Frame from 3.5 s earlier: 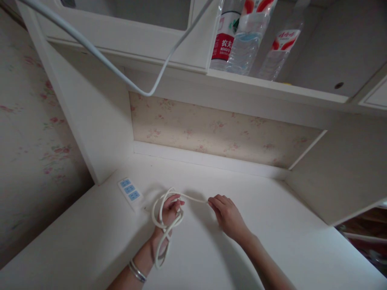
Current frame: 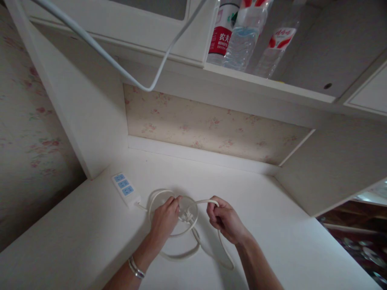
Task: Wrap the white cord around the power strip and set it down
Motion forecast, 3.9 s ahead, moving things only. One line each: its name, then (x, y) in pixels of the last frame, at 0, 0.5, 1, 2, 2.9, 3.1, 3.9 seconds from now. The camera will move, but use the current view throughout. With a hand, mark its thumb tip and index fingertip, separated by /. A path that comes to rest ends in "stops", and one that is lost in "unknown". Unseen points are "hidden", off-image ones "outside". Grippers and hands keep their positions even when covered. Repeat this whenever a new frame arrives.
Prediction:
white power cord with plug: (185, 222) (185, 218) (187, 213) (187, 210) (191, 198) (187, 202) (189, 206)
left hand: (176, 205)/(182, 197) (169, 196)/(172, 190) (170, 192)/(171, 192) (176, 200)/(176, 195) (182, 178)/(179, 171) (182, 181)/(180, 174) (191, 197)/(195, 194)
right hand: (212, 215)/(212, 212) (232, 188)/(240, 185) (247, 197)/(252, 198) (254, 200)/(253, 204) (244, 204)/(234, 201) (228, 201)/(219, 202) unknown

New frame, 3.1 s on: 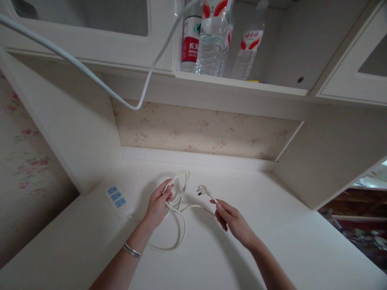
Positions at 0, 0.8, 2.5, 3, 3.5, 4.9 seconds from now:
white power strip with blue sockets: (118, 199) (118, 199) (118, 199) (118, 199) (118, 199) (126, 200)
white power cord with plug: (178, 209) (181, 212) (193, 220) (181, 194) (185, 190) hidden
left hand: (172, 187)/(171, 180) (182, 203)/(187, 199) (185, 218)/(193, 223) (156, 201)/(162, 194) (168, 173)/(171, 167) (122, 209)/(129, 196)

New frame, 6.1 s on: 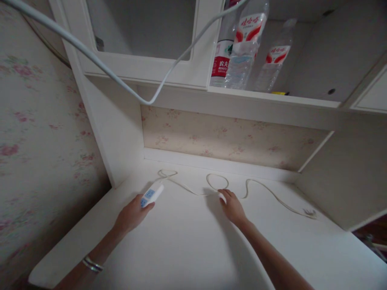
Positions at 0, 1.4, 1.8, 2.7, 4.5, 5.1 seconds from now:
white power strip with blue sockets: (150, 197) (155, 196) (175, 213) (195, 211) (209, 231) (185, 213)
left hand: (152, 203)/(146, 202) (163, 205)/(159, 193) (166, 215)/(179, 202) (187, 217)/(190, 197) (197, 240)/(197, 203) (176, 215)/(182, 194)

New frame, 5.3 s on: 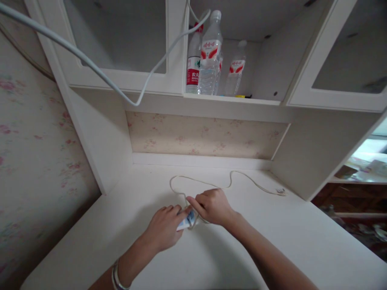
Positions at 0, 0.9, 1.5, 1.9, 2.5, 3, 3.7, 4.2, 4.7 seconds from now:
white power strip with blue sockets: (188, 218) (193, 213) (189, 195) (194, 211) (218, 254) (188, 194) (194, 202) (221, 244) (200, 206)
white power cord with plug: (203, 185) (209, 206) (208, 202) (216, 207) (213, 215) (213, 202) (219, 208) (218, 217) (208, 204)
left hand: (179, 228)/(190, 209) (188, 228)/(190, 206) (185, 205)/(185, 191) (191, 220)/(194, 206) (208, 275)/(214, 243) (185, 205)/(182, 192) (189, 215)/(190, 206) (208, 263)/(215, 244) (193, 219)/(194, 207)
right hand: (190, 201)/(200, 209) (196, 207)/(196, 217) (208, 216)/(207, 218) (207, 200)/(207, 203) (195, 171)/(199, 173) (204, 208)/(205, 208) (215, 215)/(217, 219) (206, 195)/(207, 198) (200, 214)/(203, 216)

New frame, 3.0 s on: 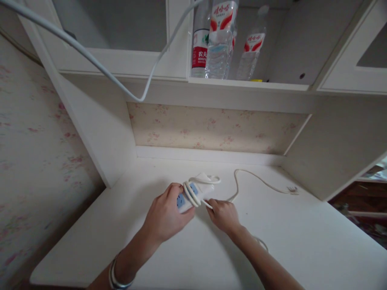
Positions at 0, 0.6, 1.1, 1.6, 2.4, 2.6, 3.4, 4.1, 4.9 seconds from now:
white power strip with blue sockets: (192, 193) (198, 200) (228, 248) (205, 208) (181, 181) (169, 180) (209, 229) (208, 216) (210, 216)
white power cord with plug: (219, 200) (226, 208) (226, 220) (214, 202) (209, 203) (205, 198) (208, 217) (212, 214) (239, 197)
left hand: (189, 205)/(186, 192) (193, 214)/(194, 204) (214, 269)/(221, 249) (198, 222)/(199, 209) (184, 190)/(176, 183) (172, 186)/(165, 181) (194, 237)/(200, 228) (189, 227)/(195, 220) (204, 230)/(208, 222)
right hand: (209, 206)/(210, 206) (221, 216)/(223, 220) (212, 195)/(213, 197) (205, 212)/(208, 214) (226, 218)/(224, 218) (221, 207)/(222, 215) (206, 189)/(215, 184) (205, 205)/(210, 212) (213, 216)/(219, 223)

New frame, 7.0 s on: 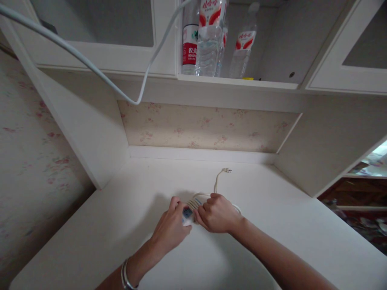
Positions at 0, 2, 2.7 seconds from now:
white power strip with blue sockets: (193, 209) (196, 202) (203, 215)
white power cord with plug: (200, 201) hidden (206, 214)
left hand: (187, 224)/(188, 212) (185, 218)/(183, 196) (193, 223)/(197, 213)

